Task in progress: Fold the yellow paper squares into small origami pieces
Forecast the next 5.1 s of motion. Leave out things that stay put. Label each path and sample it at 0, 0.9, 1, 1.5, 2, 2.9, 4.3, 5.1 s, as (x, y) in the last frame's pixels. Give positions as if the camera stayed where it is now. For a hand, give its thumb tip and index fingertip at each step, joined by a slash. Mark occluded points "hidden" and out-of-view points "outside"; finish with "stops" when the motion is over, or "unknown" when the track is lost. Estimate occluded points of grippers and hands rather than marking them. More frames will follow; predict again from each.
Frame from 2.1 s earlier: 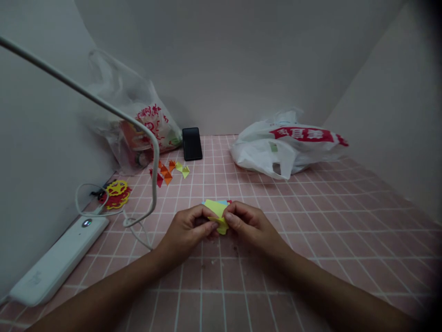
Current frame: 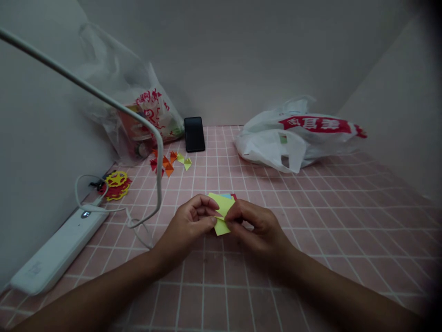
right hand: (230, 220)/(231, 231) (230, 224)/(231, 236) (230, 223)/(230, 232) (226, 213)/(229, 222) (222, 221)/(226, 228) (224, 218)/(226, 224) (223, 220)/(226, 226) (222, 220)/(226, 227)

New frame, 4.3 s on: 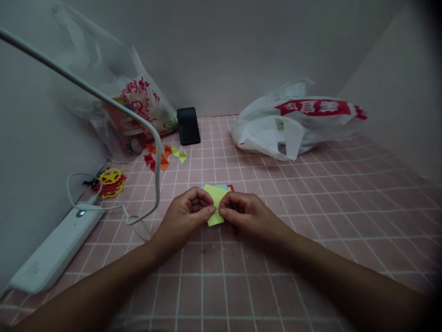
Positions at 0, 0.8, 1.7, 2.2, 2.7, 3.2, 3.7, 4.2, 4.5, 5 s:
left hand: (219, 208)/(212, 205) (218, 208)/(211, 205) (218, 208)/(216, 203) (218, 208)/(219, 211) (210, 205)/(214, 206) (214, 209)/(221, 212) (217, 208)/(218, 205) (220, 209)/(213, 201) (218, 206)/(213, 198) (218, 205)/(212, 198)
right hand: (218, 211)/(222, 217) (217, 211)/(222, 218) (218, 212)/(223, 217) (220, 208)/(225, 219) (230, 200)/(230, 208) (226, 212)/(221, 216) (227, 207)/(231, 218) (220, 208)/(226, 217) (222, 207)/(228, 218) (222, 205)/(228, 216)

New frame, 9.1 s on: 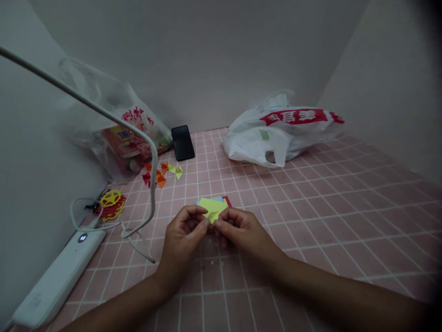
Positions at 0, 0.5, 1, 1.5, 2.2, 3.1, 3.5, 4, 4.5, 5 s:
left hand: (211, 220)/(206, 213) (211, 221)/(206, 213) (212, 222)/(207, 214) (214, 220)/(209, 219) (211, 222)/(212, 224) (210, 222)/(209, 221) (206, 220)/(208, 222) stops
right hand: (213, 222)/(220, 229) (214, 222)/(217, 230) (215, 224)/(222, 231) (216, 225)/(223, 232) (215, 224)/(222, 232) (217, 220)/(216, 221) (216, 218)/(221, 225) stops

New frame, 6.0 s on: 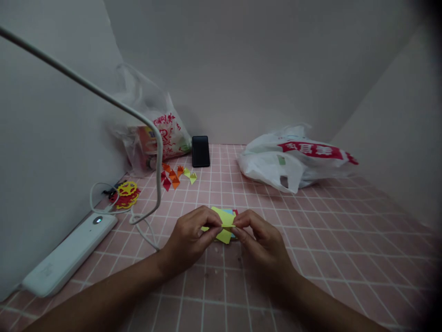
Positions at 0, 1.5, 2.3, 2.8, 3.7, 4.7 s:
yellow origami paper: (224, 228) (228, 226) (226, 228) (227, 234) (227, 238) (226, 239)
left hand: (219, 227)/(220, 231) (220, 218)/(221, 233) (227, 229)/(222, 234) (228, 233)/(225, 242) (230, 238)/(222, 243) (233, 245)/(222, 249)
right hand: (233, 226)/(237, 235) (229, 232)/(234, 242) (231, 226)/(232, 237) (228, 231)/(233, 234) (226, 235)/(232, 241) (224, 232)/(234, 243)

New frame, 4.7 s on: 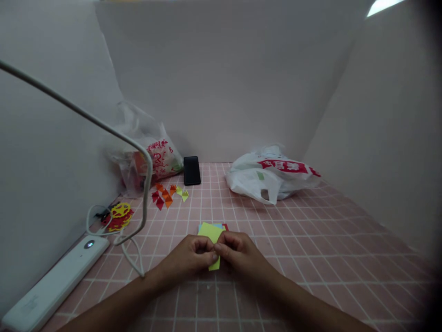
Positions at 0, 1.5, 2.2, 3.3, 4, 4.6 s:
yellow origami paper: (215, 251) (214, 245) (214, 243) (214, 238) stops
left hand: (221, 256)/(213, 261) (216, 242)/(210, 251) (216, 241)/(208, 251) (212, 237)/(205, 236) stops
right hand: (213, 244)/(223, 254) (213, 243)/(223, 255) (214, 240)/(222, 248) (214, 242)/(213, 239) stops

